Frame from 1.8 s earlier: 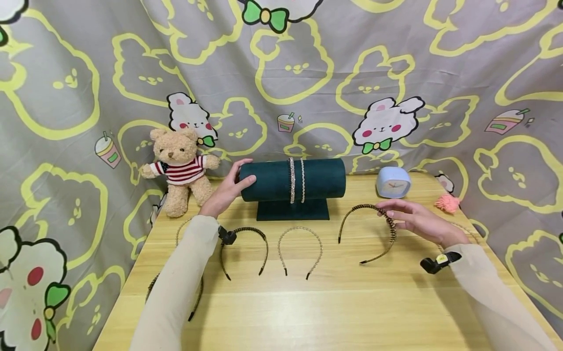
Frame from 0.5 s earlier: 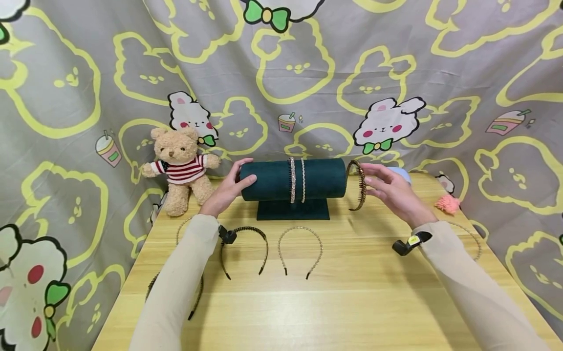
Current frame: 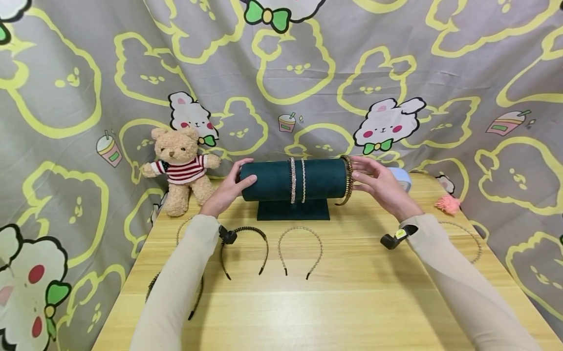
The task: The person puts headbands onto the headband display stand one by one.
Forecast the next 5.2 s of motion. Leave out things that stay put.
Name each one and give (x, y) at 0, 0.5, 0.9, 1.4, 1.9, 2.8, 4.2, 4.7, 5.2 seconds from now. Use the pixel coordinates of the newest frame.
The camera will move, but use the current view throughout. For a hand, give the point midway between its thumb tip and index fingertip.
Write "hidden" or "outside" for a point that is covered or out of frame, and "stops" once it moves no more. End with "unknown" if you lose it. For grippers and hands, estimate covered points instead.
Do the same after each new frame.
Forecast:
brown toothed headband: (348, 178) (346, 178) (344, 178) (342, 178) (328, 180) (311, 180) (306, 181) stops
right hand: (353, 165) (348, 163) (347, 164) (343, 166) (329, 166) (311, 169) (304, 170) (308, 168) (355, 163)

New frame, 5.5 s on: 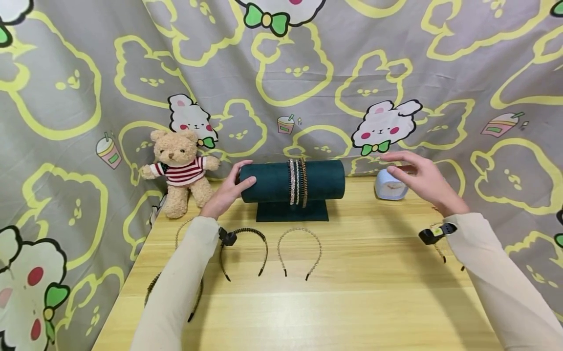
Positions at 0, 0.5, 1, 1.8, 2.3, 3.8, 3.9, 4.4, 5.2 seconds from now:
right hand: (387, 163) (436, 177) (464, 194) (464, 223) (460, 229) (461, 231) (461, 231) (459, 234) (453, 233)

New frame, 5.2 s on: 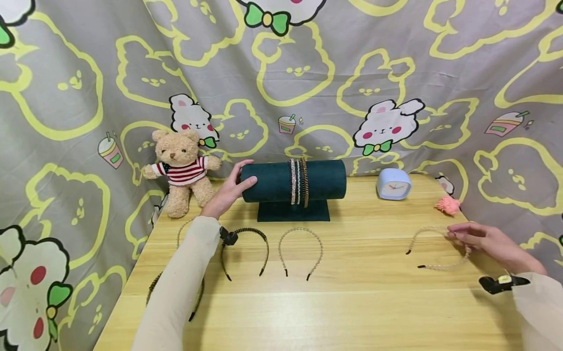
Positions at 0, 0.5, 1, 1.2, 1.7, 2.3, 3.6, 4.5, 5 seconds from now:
thin pale beaded headband: (453, 233) (445, 223) (434, 215) (428, 205) (401, 182) (366, 177) (340, 178) (338, 177) (330, 178)
right hand: (456, 233) (449, 225) (435, 212) (428, 200) (403, 175) (365, 164) (342, 168) (335, 177) (327, 175)

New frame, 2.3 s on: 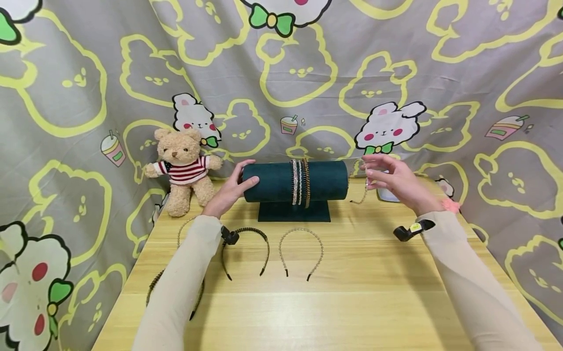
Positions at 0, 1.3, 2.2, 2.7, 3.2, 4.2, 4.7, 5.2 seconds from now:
thin pale beaded headband: (367, 178) (341, 179) (339, 178) (331, 179) (320, 180) (315, 181) stops
right hand: (366, 165) (343, 170) (337, 178) (329, 176) (318, 177) (314, 176) (318, 173) (354, 174)

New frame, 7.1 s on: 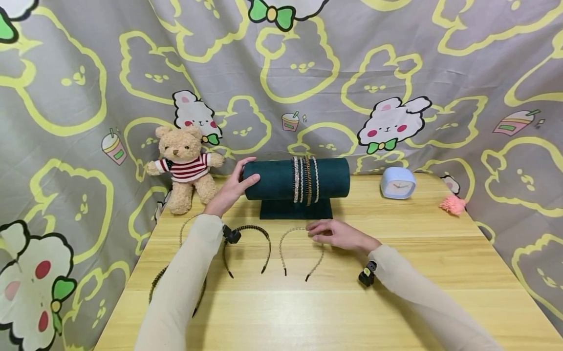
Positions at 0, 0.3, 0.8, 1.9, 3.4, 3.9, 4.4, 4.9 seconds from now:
thin pinkish beaded headband: (304, 228) (307, 235) (311, 239) (314, 240) (364, 212) (375, 202) (379, 190) (364, 182)
right hand: (311, 238) (314, 242) (311, 240) (314, 240) (363, 213) (374, 200) (378, 184) (365, 170)

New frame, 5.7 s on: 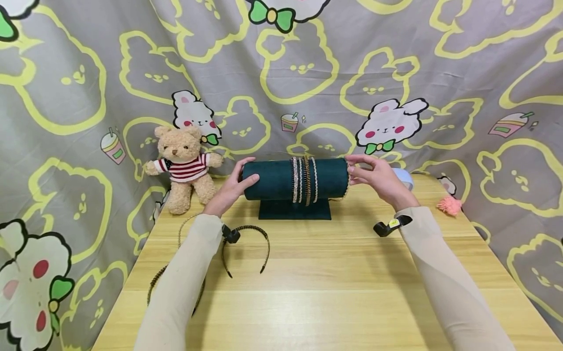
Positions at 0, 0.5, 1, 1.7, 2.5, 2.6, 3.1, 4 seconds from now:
thin pinkish beaded headband: (349, 178) (348, 178) (345, 178) (330, 179) (324, 179) stops
right hand: (348, 162) (346, 163) (345, 167) (330, 169) (325, 169) (324, 169) (339, 160) (336, 164)

